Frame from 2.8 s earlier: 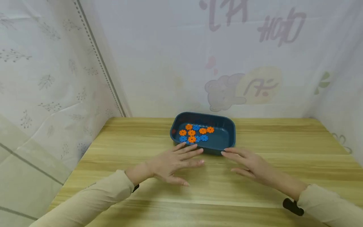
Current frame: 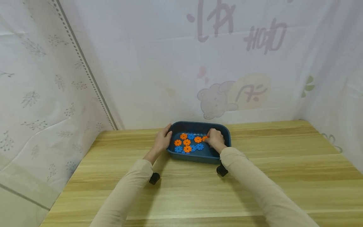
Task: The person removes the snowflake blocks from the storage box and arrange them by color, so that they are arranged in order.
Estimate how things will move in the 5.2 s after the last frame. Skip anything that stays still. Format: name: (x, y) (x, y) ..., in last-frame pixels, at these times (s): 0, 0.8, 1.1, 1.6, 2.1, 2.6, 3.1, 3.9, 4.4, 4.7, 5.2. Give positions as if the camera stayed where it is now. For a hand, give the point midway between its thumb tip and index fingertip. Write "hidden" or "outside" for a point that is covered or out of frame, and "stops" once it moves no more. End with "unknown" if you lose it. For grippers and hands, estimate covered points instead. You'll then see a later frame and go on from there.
orange snowflake block: (205, 139) (206, 140) (206, 139) (208, 134) (241, 129) (242, 136) stops
right hand: (202, 139) (202, 140) (203, 140) (204, 134) (238, 129) (240, 136) (239, 136) (215, 126) (196, 137) (194, 138) (194, 140)

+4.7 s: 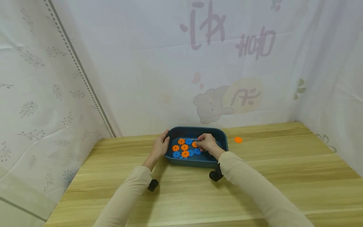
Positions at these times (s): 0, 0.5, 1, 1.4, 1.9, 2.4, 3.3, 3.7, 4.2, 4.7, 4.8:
orange snowflake block: (195, 144) (195, 144) (195, 144) (195, 145) (195, 142) (212, 129) (248, 139) stops
right hand: (192, 143) (191, 144) (192, 145) (192, 146) (191, 142) (210, 129) (246, 138) (246, 139) (246, 140) (238, 136) (234, 134)

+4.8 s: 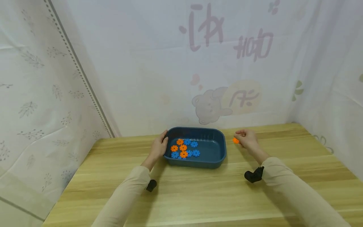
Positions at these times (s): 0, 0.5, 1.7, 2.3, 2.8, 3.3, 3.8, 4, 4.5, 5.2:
orange snowflake block: (184, 154) (184, 154) (183, 154) (183, 154) (184, 155) (190, 145) (226, 129) (244, 132) (256, 139) (255, 138)
right hand: (232, 135) (203, 136) (180, 154) (180, 155) (181, 155) (188, 145) (225, 130) (241, 133) (254, 140) (254, 140)

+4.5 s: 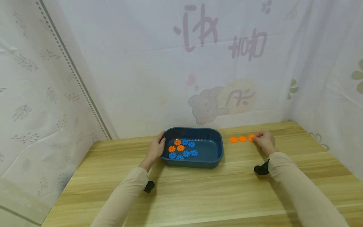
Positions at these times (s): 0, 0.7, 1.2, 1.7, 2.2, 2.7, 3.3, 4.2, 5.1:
orange snowflake block: (180, 148) (180, 148) (180, 148) (180, 148) (180, 148) (180, 148) (180, 148) (181, 147) (195, 137)
right hand: (250, 139) (250, 139) (250, 138) (221, 130) (190, 136) (178, 146) (176, 148) (176, 149) (192, 136)

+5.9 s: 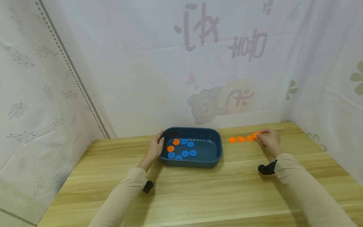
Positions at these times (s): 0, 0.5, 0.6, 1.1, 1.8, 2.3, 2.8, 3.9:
right hand: (255, 135) (258, 137) (258, 137) (258, 137) (239, 131) (209, 132) (183, 140) (167, 148)

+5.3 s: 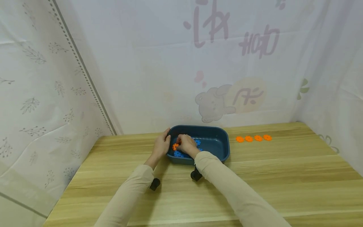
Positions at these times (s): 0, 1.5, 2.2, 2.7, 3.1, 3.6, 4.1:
orange snowflake block: (176, 146) (187, 140) (225, 126) (264, 131) (276, 136) stops
right hand: (172, 147) (184, 139) (224, 125) (263, 131) (275, 136) (277, 138) (278, 138)

